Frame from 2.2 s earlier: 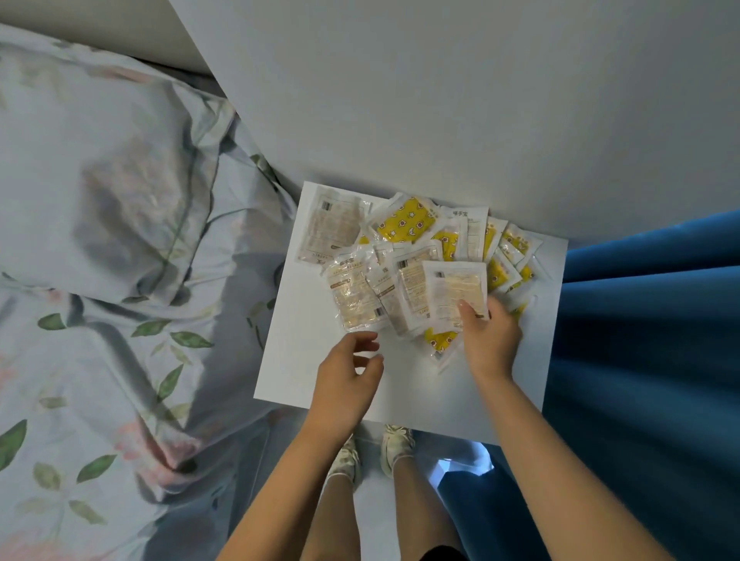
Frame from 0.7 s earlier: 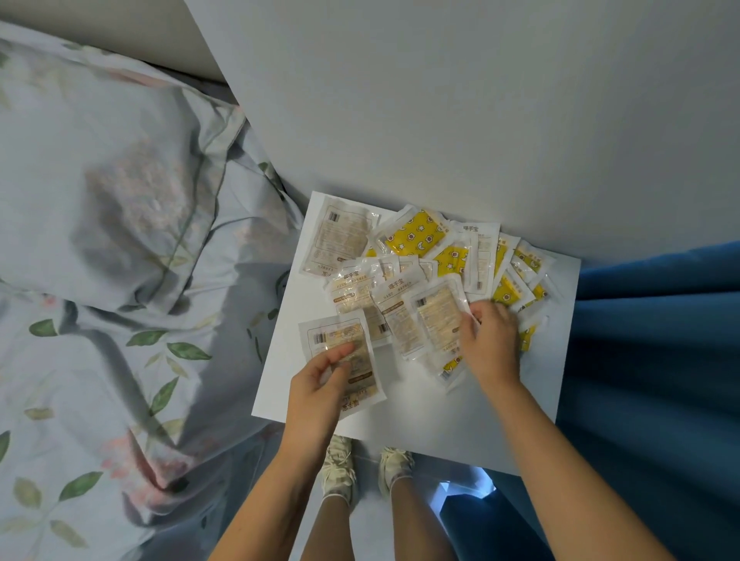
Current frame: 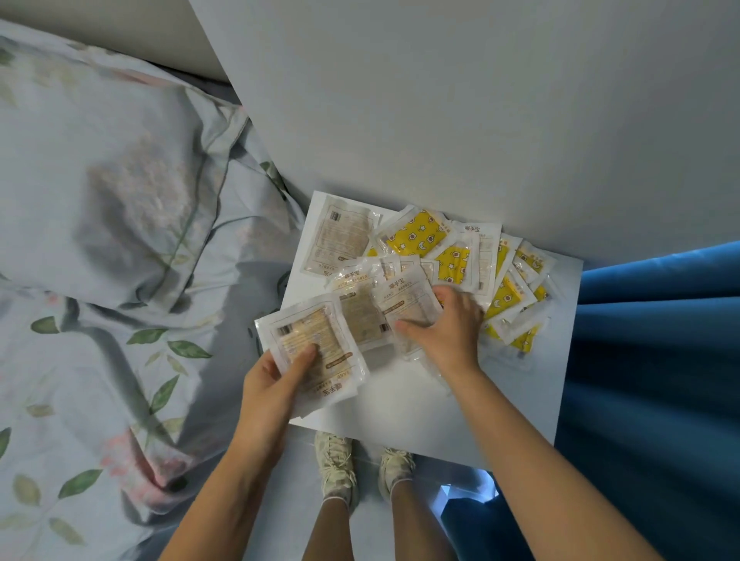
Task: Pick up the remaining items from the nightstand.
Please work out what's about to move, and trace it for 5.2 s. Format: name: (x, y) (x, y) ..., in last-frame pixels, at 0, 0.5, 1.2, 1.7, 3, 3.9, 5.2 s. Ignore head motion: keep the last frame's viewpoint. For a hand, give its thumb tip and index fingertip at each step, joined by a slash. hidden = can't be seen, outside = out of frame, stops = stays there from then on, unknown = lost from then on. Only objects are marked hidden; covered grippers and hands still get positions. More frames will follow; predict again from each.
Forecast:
stack of white and beige packets: (312, 350) (270, 356) (258, 364) (176, 369) hidden hidden hidden
stack of white printed packets: (409, 307) (416, 294) (337, 306) (399, 339) hidden hidden hidden
left hand: (314, 349)/(318, 343) (267, 352)/(275, 343) (253, 359)/(263, 349) (172, 356)/(185, 344) unknown
right hand: (392, 320)/(428, 291) (396, 301)/(409, 292) (327, 331)/(345, 317) (387, 332)/(394, 291) unknown

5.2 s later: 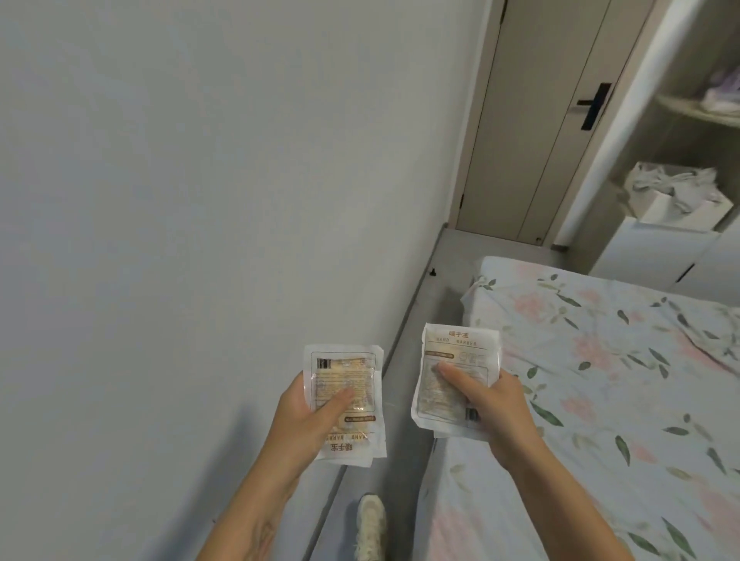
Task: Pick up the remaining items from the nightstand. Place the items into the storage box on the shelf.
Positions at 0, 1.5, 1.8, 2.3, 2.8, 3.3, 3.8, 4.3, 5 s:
stack of white and beige packets: (345, 403) (482, 125) (494, 112) (525, 93) (580, 93) (644, 94) (727, 81) outside outside
stack of white printed packets: (457, 379) (524, 129) (534, 116) (560, 99) (612, 98) (667, 101) (737, 82) outside outside
left hand: (353, 388)/(347, 371) (485, 118)/(485, 115) (498, 107)/(499, 103) (529, 88)/(530, 86) (584, 88)/(586, 87) (649, 89)/(653, 88) outside outside (729, 93)/(717, 94)
right hand: (441, 368)/(441, 359) (518, 121)/(520, 123) (529, 109)/(531, 110) (557, 93)/(558, 95) (610, 93)/(612, 95) (666, 95)/(669, 100) (736, 76)/outside outside outside

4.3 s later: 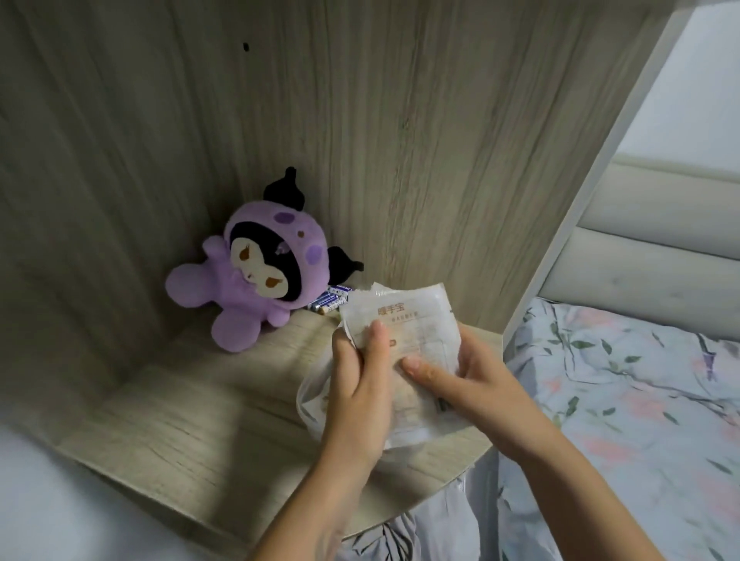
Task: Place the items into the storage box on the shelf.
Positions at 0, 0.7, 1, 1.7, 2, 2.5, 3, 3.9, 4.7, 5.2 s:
stack of white and beige packets: (399, 368) (383, 349) (379, 350) (377, 356) (386, 359) (386, 359) hidden hidden hidden hidden
stack of white printed packets: (407, 361) (383, 349) (379, 350) (377, 356) (386, 359) (386, 359) hidden hidden hidden hidden
left hand: (383, 314)/(382, 309) (375, 404)/(330, 412) (373, 387)/(332, 413) (364, 385)/(336, 404) (369, 390)/(353, 403) outside unknown
right hand: (407, 364)/(402, 328) (380, 348)/(390, 331) (379, 353)/(390, 328) (390, 345)/(391, 350) (421, 339)/(414, 324) outside unknown

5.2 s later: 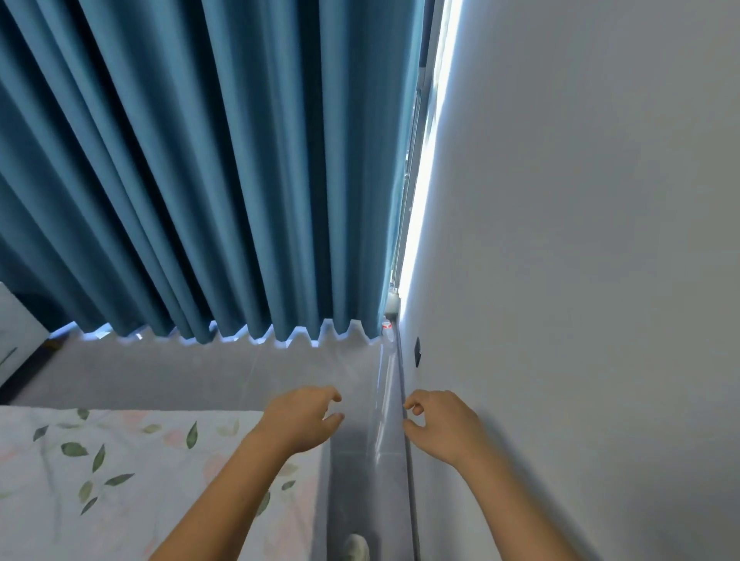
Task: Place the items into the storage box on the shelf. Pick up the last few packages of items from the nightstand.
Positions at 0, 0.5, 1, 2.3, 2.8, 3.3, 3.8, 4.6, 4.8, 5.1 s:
left hand: (344, 407)/(341, 391) (312, 255)/(311, 260) (298, 200)/(298, 206) outside outside outside outside outside outside outside
right hand: (405, 417)/(401, 401) (359, 252)/(361, 253) (327, 191)/(330, 191) (18, 185)/(13, 189) outside outside outside outside outside outside

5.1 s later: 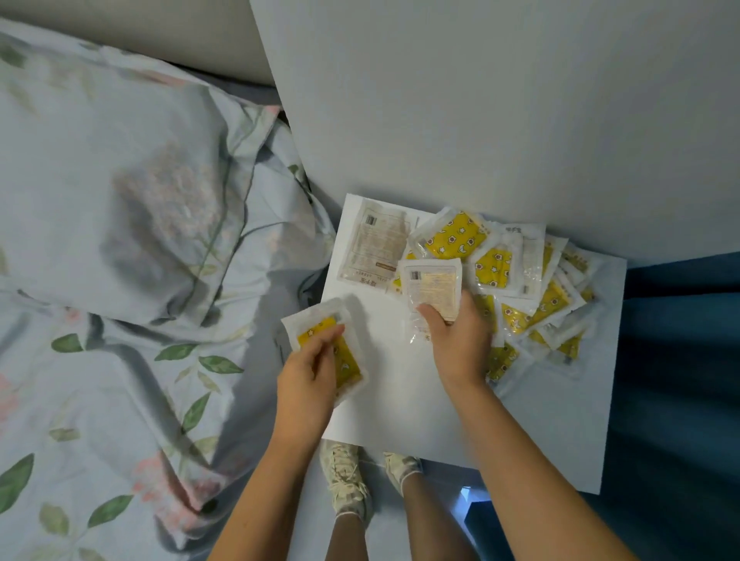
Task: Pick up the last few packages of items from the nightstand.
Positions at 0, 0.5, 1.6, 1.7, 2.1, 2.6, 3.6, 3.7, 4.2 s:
stack of yellow and white packets: (326, 350) (333, 368) (321, 344) (323, 341) (327, 341) (347, 344) hidden hidden hidden
stack of white and beige packets: hidden (444, 301) (434, 241) (437, 242) (437, 250) (510, 303) hidden hidden hidden
left hand: (330, 344)/(347, 325) (336, 343)/(347, 349) (323, 320)/(335, 320) (326, 319)/(338, 319) (331, 317)/(340, 318) (361, 328)/(360, 318) unknown
right hand: (421, 306)/(447, 287) (425, 299)/(463, 280) (433, 230)/(458, 233) (438, 231)/(466, 230) (437, 239)/(450, 235) (511, 289)/(510, 261) unknown

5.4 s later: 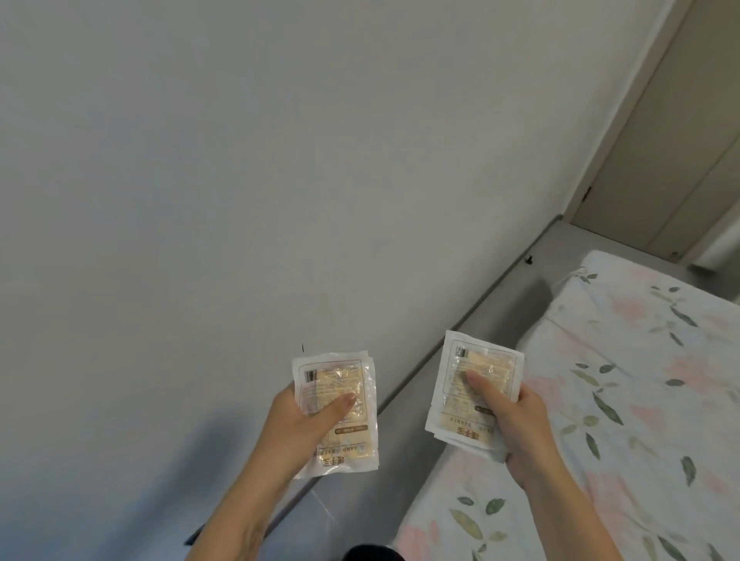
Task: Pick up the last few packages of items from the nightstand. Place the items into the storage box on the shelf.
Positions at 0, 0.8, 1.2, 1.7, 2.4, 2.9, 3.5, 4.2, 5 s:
stack of yellow and white packets: (336, 413) (473, 208) (554, 144) (599, 105) (669, 83) (727, 81) outside outside outside
stack of white and beige packets: (476, 393) (545, 221) (615, 160) (651, 112) (715, 90) outside outside outside outside
left hand: (352, 398)/(346, 384) (484, 203)/(481, 201) (564, 139)/(562, 137) (607, 100)/(606, 98) (677, 79)/(678, 78) (737, 78)/(738, 79) outside outside outside
right hand: (466, 378)/(468, 375) (541, 210)/(543, 213) (612, 152)/(614, 153) (648, 106)/(651, 109) (715, 85)/(717, 86) outside outside outside outside

